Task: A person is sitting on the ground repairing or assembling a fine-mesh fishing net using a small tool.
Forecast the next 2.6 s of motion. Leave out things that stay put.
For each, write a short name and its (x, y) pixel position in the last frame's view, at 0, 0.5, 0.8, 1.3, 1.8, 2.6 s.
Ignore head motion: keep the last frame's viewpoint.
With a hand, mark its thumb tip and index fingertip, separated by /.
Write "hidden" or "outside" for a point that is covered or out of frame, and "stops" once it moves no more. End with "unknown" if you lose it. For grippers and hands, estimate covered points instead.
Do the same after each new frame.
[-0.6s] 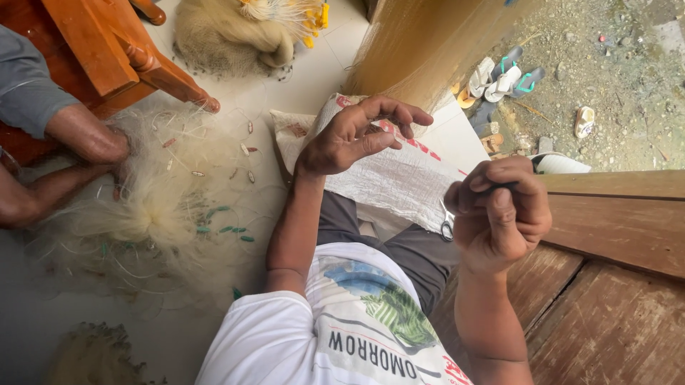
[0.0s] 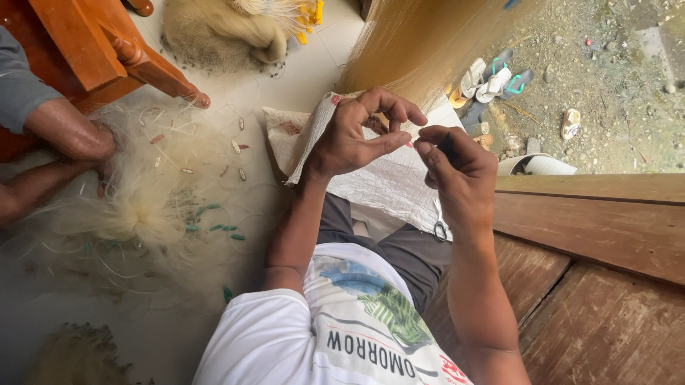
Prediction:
small dark netting needle: (449, 152) (442, 149) (451, 156) (475, 169) (407, 132) (408, 129)
golden fine-mesh fishing net: (423, 45) (418, 42) (421, 44) (435, 36) (448, 33) (434, 33)
left hand: (412, 137)/(404, 122) (411, 123)/(394, 119) (412, 126)/(394, 125) (394, 119)/(384, 106) (404, 132)/(395, 113) (401, 108)/(379, 112)
right hand: (422, 143)/(423, 133) (419, 143)/(417, 142) (428, 152)/(425, 150) (473, 171)/(486, 138) (406, 146)/(417, 129) (446, 205)/(452, 195)

